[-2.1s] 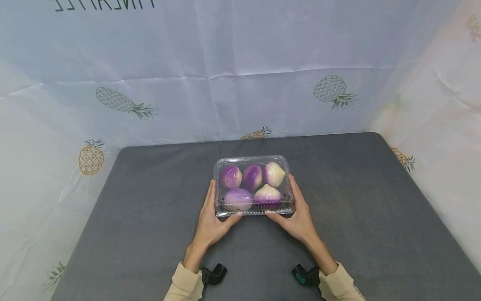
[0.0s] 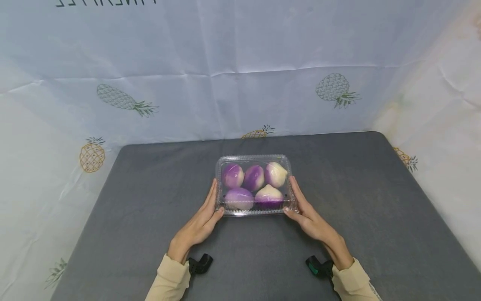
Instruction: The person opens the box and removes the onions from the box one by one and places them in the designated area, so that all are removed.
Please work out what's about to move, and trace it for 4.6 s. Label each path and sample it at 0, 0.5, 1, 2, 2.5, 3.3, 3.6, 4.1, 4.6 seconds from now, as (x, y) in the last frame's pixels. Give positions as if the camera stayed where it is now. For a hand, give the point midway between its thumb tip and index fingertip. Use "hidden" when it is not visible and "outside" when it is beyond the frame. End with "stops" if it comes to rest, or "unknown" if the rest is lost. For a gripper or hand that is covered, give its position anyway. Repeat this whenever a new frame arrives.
clear plastic clamshell box: (256, 186) (256, 186) (256, 186) (256, 188) (256, 192) (256, 195) stops
purple and white onion: (276, 174) (275, 174) (275, 174) (276, 178) (277, 181) (278, 187) stops
purple and white onion: (254, 178) (254, 178) (254, 178) (255, 182) (256, 184) (257, 191) stops
right hand: (289, 194) (289, 194) (289, 195) (291, 200) (288, 210) (292, 217) (293, 206) (298, 169) (301, 163)

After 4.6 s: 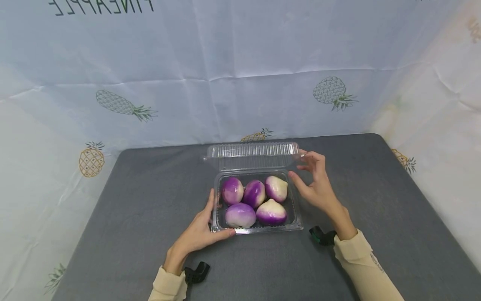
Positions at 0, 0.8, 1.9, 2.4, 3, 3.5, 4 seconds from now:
right hand: (299, 166) (290, 157) (287, 161) (287, 165) (286, 168) (284, 178) (276, 198)

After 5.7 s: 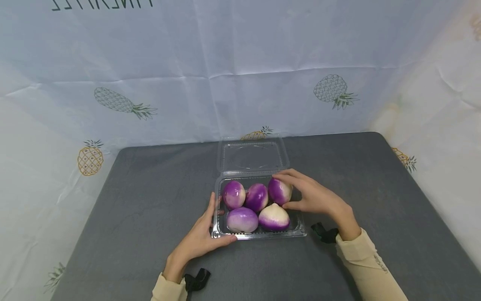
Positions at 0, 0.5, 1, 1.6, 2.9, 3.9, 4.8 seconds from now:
purple and white onion: (280, 190) (284, 182) (295, 174) (313, 168) (317, 176) stops
right hand: (279, 193) (286, 186) (298, 177) (318, 170) (322, 177) (318, 174) (271, 193)

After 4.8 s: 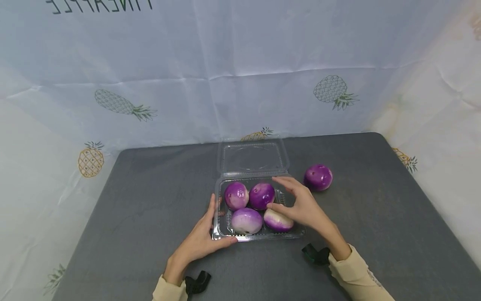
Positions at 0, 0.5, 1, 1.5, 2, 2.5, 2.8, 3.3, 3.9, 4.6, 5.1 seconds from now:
purple and white onion: (262, 196) (262, 196) (262, 196) (262, 196) (262, 195) (261, 196) (262, 193) (267, 190) (278, 186) (297, 182) (312, 178)
right hand: (271, 194) (266, 194) (262, 193) (261, 195) (261, 196) (261, 197) (262, 195) (267, 192) (278, 189) (299, 185) (316, 182)

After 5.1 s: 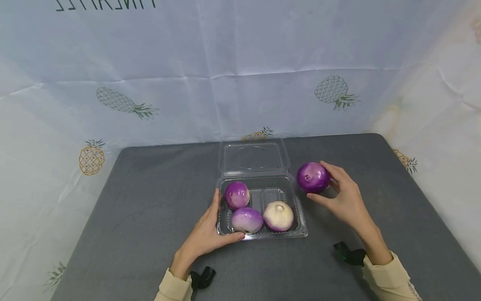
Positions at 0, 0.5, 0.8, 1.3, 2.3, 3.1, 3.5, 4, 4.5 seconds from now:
purple and white onion: (313, 178) (330, 173) (338, 170) (350, 166) (346, 172) (345, 174) (345, 174) (345, 174) (344, 170)
right hand: (317, 182) (335, 176) (344, 172) (355, 168) (354, 175) (352, 177) (351, 176) (352, 176) (356, 175)

